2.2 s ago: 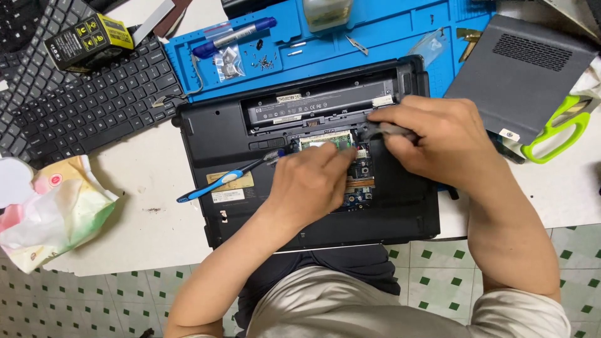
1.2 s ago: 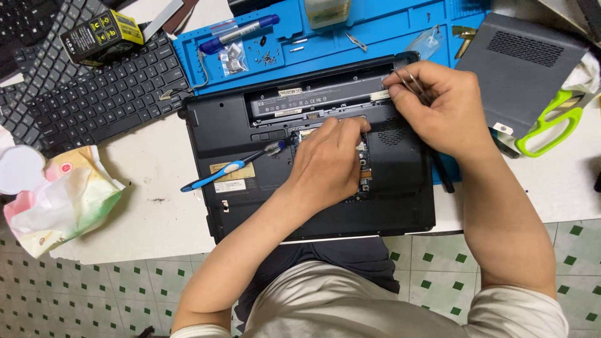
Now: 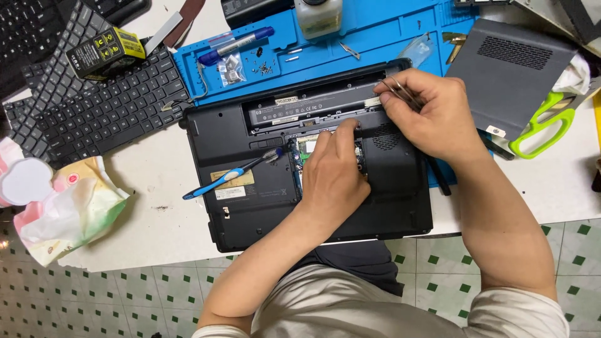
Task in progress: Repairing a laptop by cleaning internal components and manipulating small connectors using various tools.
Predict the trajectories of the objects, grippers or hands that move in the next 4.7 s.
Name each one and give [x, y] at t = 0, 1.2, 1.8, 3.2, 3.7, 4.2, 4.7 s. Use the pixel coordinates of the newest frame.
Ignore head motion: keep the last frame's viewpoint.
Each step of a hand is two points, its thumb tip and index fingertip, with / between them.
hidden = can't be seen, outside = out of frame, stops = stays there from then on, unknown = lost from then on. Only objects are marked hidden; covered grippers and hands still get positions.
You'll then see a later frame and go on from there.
curved metal tweezers: [404, 95] [402, 95] [401, 93] [390, 133] [381, 140] [252, 162] [328, 147]
left hand: [344, 172]/[355, 121] [342, 163]/[348, 116] [342, 167]/[351, 133] [288, 129]/[298, 129] [256, 119]/[264, 121] [156, 191]/[155, 191] [205, 153]/[211, 159]
right hand: [386, 94]/[376, 91] [387, 95]/[377, 93] [388, 94]/[376, 90] [389, 143]/[385, 131] [389, 146]/[391, 139] [261, 162]/[262, 158] [331, 150]/[332, 144]

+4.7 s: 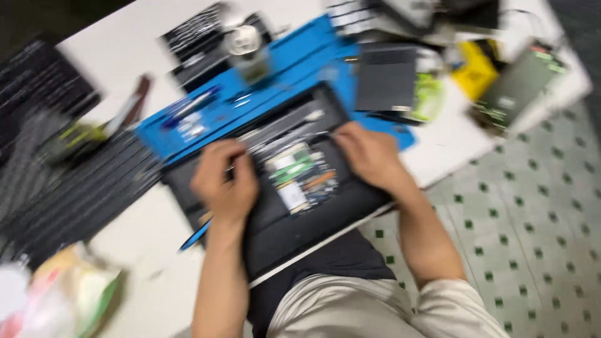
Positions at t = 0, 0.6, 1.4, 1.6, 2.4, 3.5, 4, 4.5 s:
curved metal tweezers: [333, 136] [378, 125] [373, 128] [370, 128] [373, 130] [373, 137] stops
left hand: [236, 148]/[245, 151] [239, 108]/[245, 107] [237, 105]/[246, 109] [243, 106]/[251, 111] [248, 110]/[258, 111] [258, 110]/[270, 110] stops
right hand: [337, 138]/[336, 133] [386, 128]/[390, 125] [379, 132]/[395, 132] [376, 130]/[391, 129] [381, 130]/[391, 129] [380, 132]/[385, 137] [376, 135]/[390, 141] [379, 127]/[385, 138]

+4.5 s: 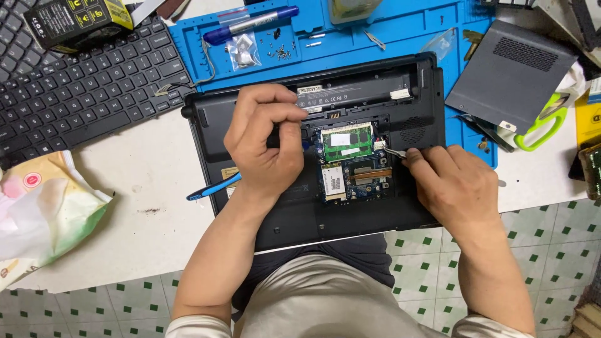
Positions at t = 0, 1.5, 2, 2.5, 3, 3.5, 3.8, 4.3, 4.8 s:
curved metal tweezers: [402, 155] [407, 144] [406, 152] [404, 151] [403, 147] [432, 149] [406, 137] [391, 129] [389, 124]
left hand: [286, 111]/[303, 113] [381, 135]/[381, 130] [358, 134]/[373, 131] [376, 142]/[371, 137] [379, 140]/[371, 140] [372, 134]/[370, 138] [373, 133]/[367, 141] [376, 137]/[369, 142] [368, 139]/[371, 147]
right hand: [414, 148]/[419, 162] [413, 148]/[419, 147] [411, 153]/[419, 152] [412, 150]/[418, 155] [416, 142]/[420, 154] [431, 145]/[416, 139] [400, 136]/[394, 134] [387, 140]/[407, 132] [388, 136]/[405, 125]

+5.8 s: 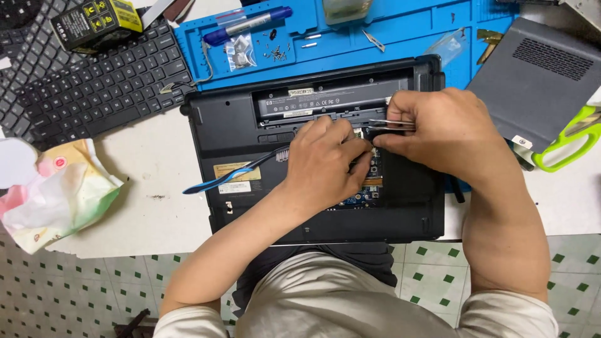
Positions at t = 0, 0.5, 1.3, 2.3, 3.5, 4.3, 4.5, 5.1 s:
curved metal tweezers: [395, 125] [395, 123] [394, 123] [410, 124] [399, 151] [397, 155] stops
left hand: [369, 150]/[362, 149] [368, 148]/[359, 152] [355, 160]/[362, 154] [343, 162]/[357, 155] [340, 138]/[349, 133] [335, 132]/[344, 133] [329, 131]/[343, 133] [325, 129]/[336, 133]
right hand: [382, 140]/[403, 131] [383, 139]/[404, 126] [381, 138]/[404, 126] [416, 135]/[409, 122] [404, 157]/[425, 157] [401, 157]/[419, 158] [406, 160]/[428, 164] [399, 161]/[424, 165]

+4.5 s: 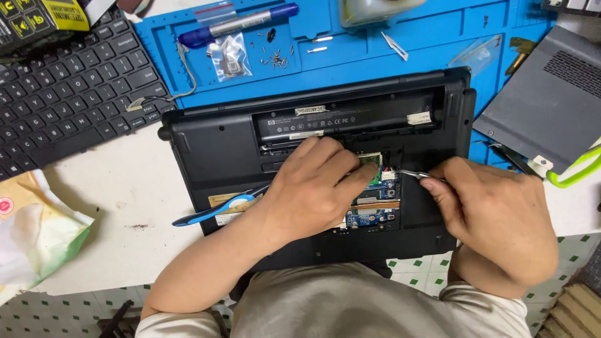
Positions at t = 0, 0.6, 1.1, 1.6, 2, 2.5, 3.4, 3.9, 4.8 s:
curved metal tweezers: [420, 176] [415, 176] [411, 176] [421, 180] [415, 182] [411, 177] [425, 178] [426, 183] [428, 188]
left hand: [354, 163]/[371, 168] [349, 161]/[363, 167] [352, 163]/[368, 166] [352, 165]/[371, 168] [353, 164]/[370, 168] [360, 168]/[372, 168] [376, 178]/[385, 174] [369, 162]/[401, 156] [388, 154]/[394, 160]
right hand: [428, 181]/[450, 184] [420, 182]/[447, 186] [418, 182]/[443, 189] [428, 185]/[443, 190] [419, 184]/[440, 195] [420, 177]/[440, 186] [433, 180]/[442, 190] [434, 184]/[441, 197] [431, 196]/[432, 190]

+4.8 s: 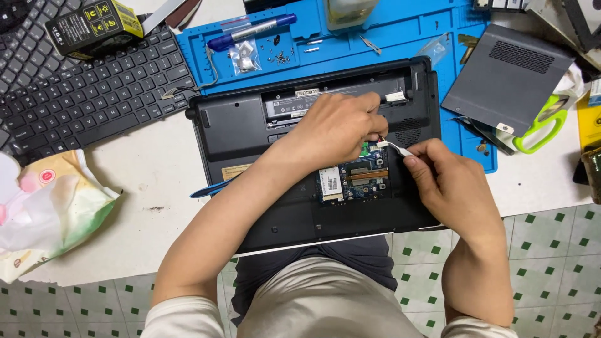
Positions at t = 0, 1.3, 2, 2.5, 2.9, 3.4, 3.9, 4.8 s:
curved metal tweezers: [406, 152] hidden [471, 175] [463, 143] [460, 136] [455, 128] [455, 128] hidden
left hand: [369, 126]/[376, 132] [368, 135]/[360, 145] [370, 147]/[370, 139] [366, 138]/[372, 138] [363, 140]/[376, 132] [363, 134]/[380, 124] [351, 132]/[381, 125] [351, 160]/[354, 154]
right hand: [410, 161]/[412, 159] [488, 308]/[447, 331] [460, 192]/[458, 162] [462, 153]/[475, 128] [459, 145]/[466, 130] [448, 148]/[446, 136] [444, 146]/[440, 134] [389, 152]/[380, 143]

